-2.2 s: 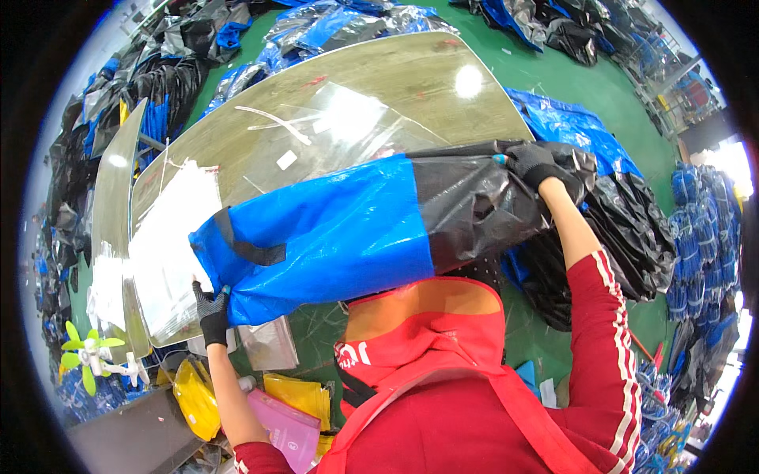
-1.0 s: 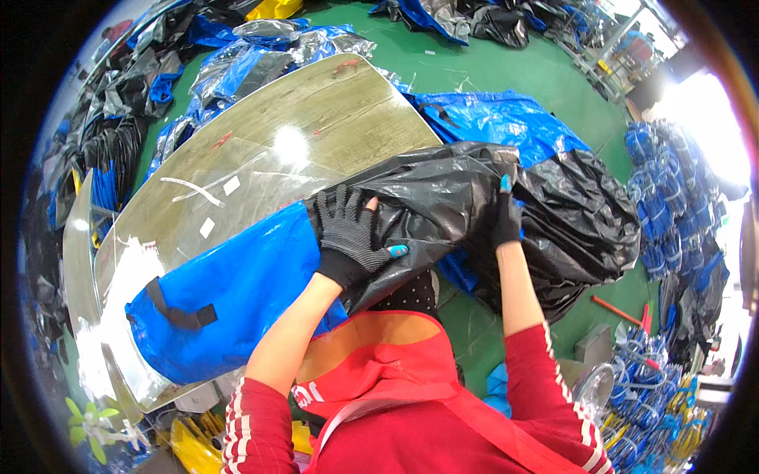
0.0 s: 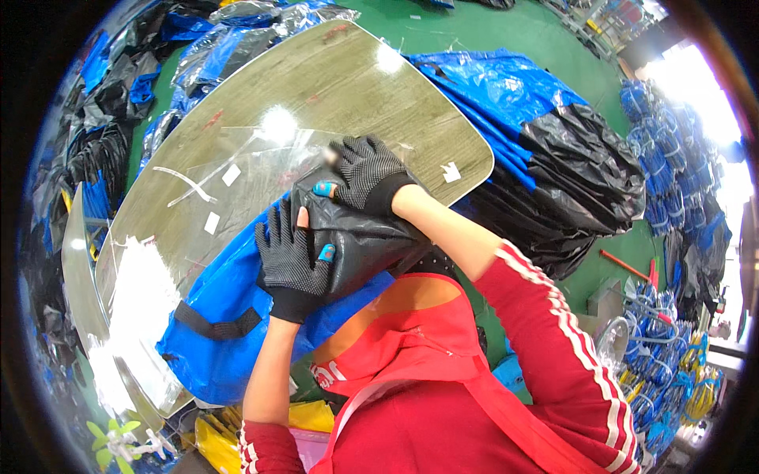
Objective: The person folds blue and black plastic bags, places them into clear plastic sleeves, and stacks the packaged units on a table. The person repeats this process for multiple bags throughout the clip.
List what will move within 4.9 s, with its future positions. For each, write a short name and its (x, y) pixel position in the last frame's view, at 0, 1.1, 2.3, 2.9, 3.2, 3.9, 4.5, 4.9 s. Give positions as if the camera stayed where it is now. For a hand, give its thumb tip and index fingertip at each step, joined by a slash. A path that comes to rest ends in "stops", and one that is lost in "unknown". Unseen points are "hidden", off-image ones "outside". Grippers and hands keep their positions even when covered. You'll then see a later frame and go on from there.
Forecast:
blue and black plastic bag: (291, 275) (280, 287) (336, 230) (352, 251) (389, 127) (424, 135) (443, 136) (477, 168)
clear plastic sleeve: (275, 160) (275, 160) (275, 160) (275, 160) (325, 281) (355, 281) (376, 235) (191, 169)
left hand: (327, 244)/(301, 203) (178, 355)/(191, 337) (279, 207)/(255, 197) (332, 196)/(326, 161) (312, 166)/(308, 148) (245, 380)/(299, 307) (313, 206)/(314, 203) (198, 251)/(197, 215)
right hand: (325, 182)/(331, 143) (251, 280)/(240, 244) (372, 241)/(380, 189) (398, 273)/(378, 250) (457, 178)/(458, 149) (469, 179)/(464, 173) (479, 183)/(475, 170) (523, 203)/(512, 192)

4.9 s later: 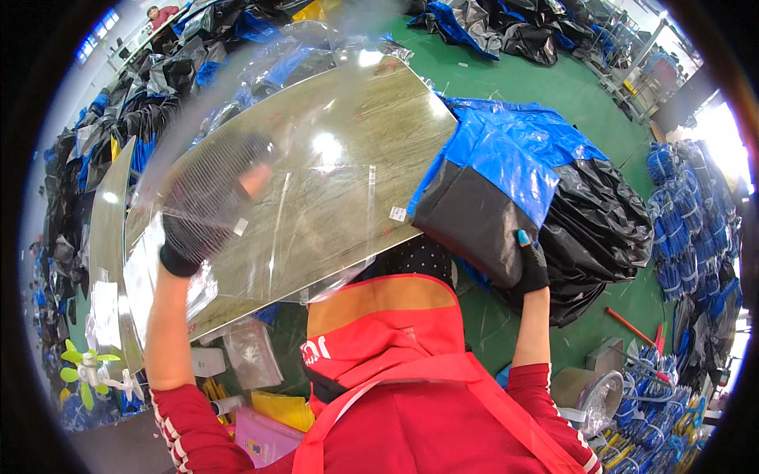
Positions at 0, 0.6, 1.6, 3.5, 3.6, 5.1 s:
blue and black plastic bag: (484, 196) (431, 265) (333, 311) (336, 309) (337, 309) (362, 314)
clear plastic sleeve: (255, 136) (297, 231) (295, 211) (320, 204) (321, 204) (340, 242)
left hand: (248, 183)/(255, 160) (262, 254)/(275, 231) (294, 254)/(293, 247) (297, 268)/(295, 249) (298, 267)/(295, 248) (288, 300)/(288, 293)
right hand: (520, 230)/(514, 223) (489, 269)/(480, 252) (399, 286)/(395, 277) (386, 236)/(389, 241) (386, 236)/(391, 244) (408, 277)/(407, 272)

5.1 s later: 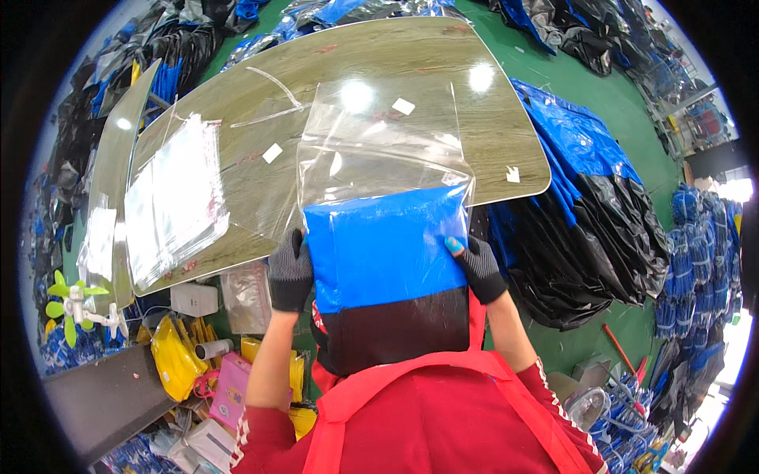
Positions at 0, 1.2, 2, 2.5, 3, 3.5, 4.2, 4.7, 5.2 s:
blue and black plastic bag: (389, 278) (401, 283) (407, 290) (391, 290) (385, 291) (404, 284) (390, 281) (385, 285) (406, 179)
clear plastic sleeve: (384, 196) (406, 217) (411, 223) (389, 231) (385, 226) (398, 230) (387, 242) (379, 256) (356, 159)
left hand: (309, 249)/(309, 241) (340, 291)/(340, 257) (361, 309)/(351, 273) (358, 347)/(341, 309) (329, 295)/(331, 270) (338, 299)/(342, 266) (335, 292)/(337, 271) (345, 364)/(337, 336) (391, 290)/(388, 273)
right hand: (448, 249)/(444, 243) (452, 330)/(453, 289) (459, 300)/(457, 275) (446, 345)/(444, 316) (437, 302)/(440, 274) (467, 270)/(464, 248) (454, 264)/(443, 251) (442, 362)/(443, 323) (463, 250)/(496, 186)

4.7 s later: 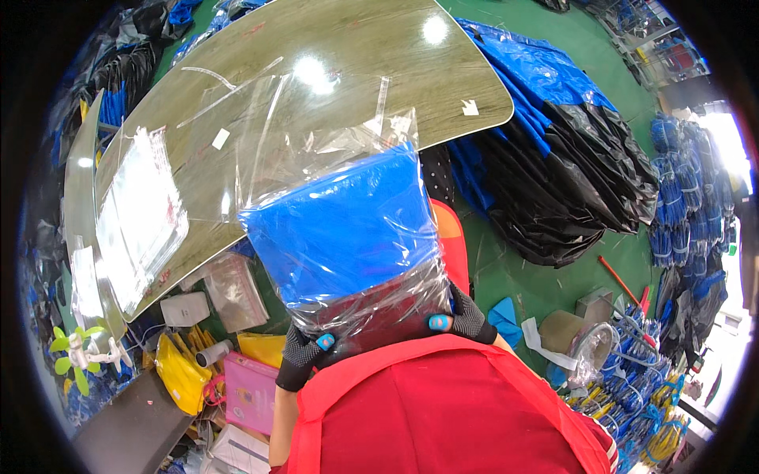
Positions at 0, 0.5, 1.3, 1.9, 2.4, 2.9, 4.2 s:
blue and black plastic bag: (353, 249) (320, 121) (318, 34) outside outside (329, 40) (355, 215)
clear plastic sleeve: (342, 219) (259, 115) (270, 31) outside outside (319, 57) (343, 182)
left hand: (330, 340)/(318, 312) (354, 252)/(349, 235) (456, 110)/(418, 17) (420, 122)/(397, 80) (381, 141)/(377, 123) (239, 66)/(204, 37) (240, 113)/(257, 115)
right hand: (427, 320)/(424, 278) (405, 186)/(435, 109) (461, 71)/(462, 48) (565, 56)/(531, 15) (408, 52)/(415, 33) (456, 40)/outside (387, 67)/(394, 66)

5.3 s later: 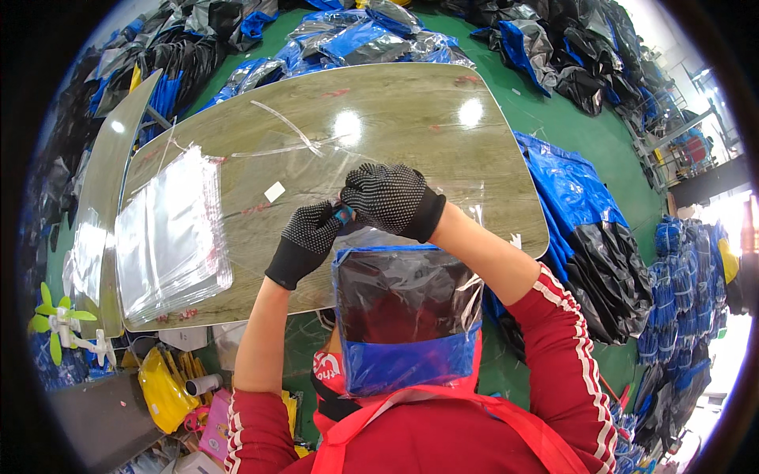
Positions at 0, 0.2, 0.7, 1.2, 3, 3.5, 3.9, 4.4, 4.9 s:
blue and black plastic bag: (584, 225) (584, 225) (584, 225) (584, 225) (467, 217) (397, 208) (391, 206) (377, 217) (363, 227)
thin adhesive backing strip: hidden hidden (358, 200) (587, 143) hidden hidden hidden hidden hidden
left hand: (347, 215)/(348, 213) (337, 202)/(348, 200) (347, 214)/(354, 216) (313, 199)/(326, 198) (335, 144)/(343, 131) (177, 184)/(195, 186) (192, 223)/(186, 231) (418, 239)/(422, 197) (377, 234)/(372, 189)
right hand: (352, 210)/(353, 201) (444, 126)/(442, 126) (367, 213)/(358, 200) (588, 138)/(579, 135) (464, 404)/(450, 391) (558, 206)/(567, 191) (595, 154)/(597, 153) (561, 220)/(565, 212) (433, 53)/(445, 46)

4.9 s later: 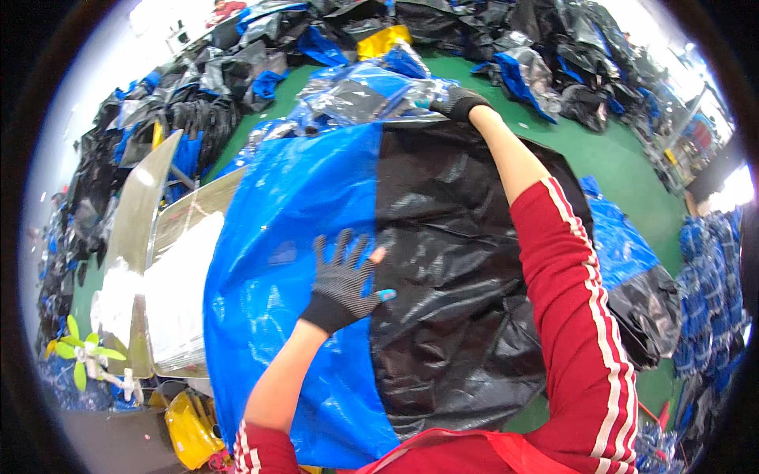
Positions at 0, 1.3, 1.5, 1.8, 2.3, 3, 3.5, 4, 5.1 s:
blue and black plastic bag: (379, 284) (383, 320) (376, 313) (379, 351) (416, 307) (417, 298) (442, 279) (460, 296) (447, 309)
left hand: (387, 294)/(378, 251) (286, 291)/(277, 270) (187, 307)/(179, 293) (222, 333)/(226, 313) (305, 324)/(285, 294) (226, 247)/(208, 226) (453, 268)/(459, 230) (471, 253)/(495, 235) (489, 286)/(501, 256)
right hand: (423, 107)/(435, 96) (451, 328)/(427, 323) (451, 332)/(430, 323) (449, 345)/(422, 322) (425, 278)/(428, 236) (412, 294)/(422, 245) (506, 187)/(501, 174) (549, 252)/(551, 245) (519, 339)/(518, 322)

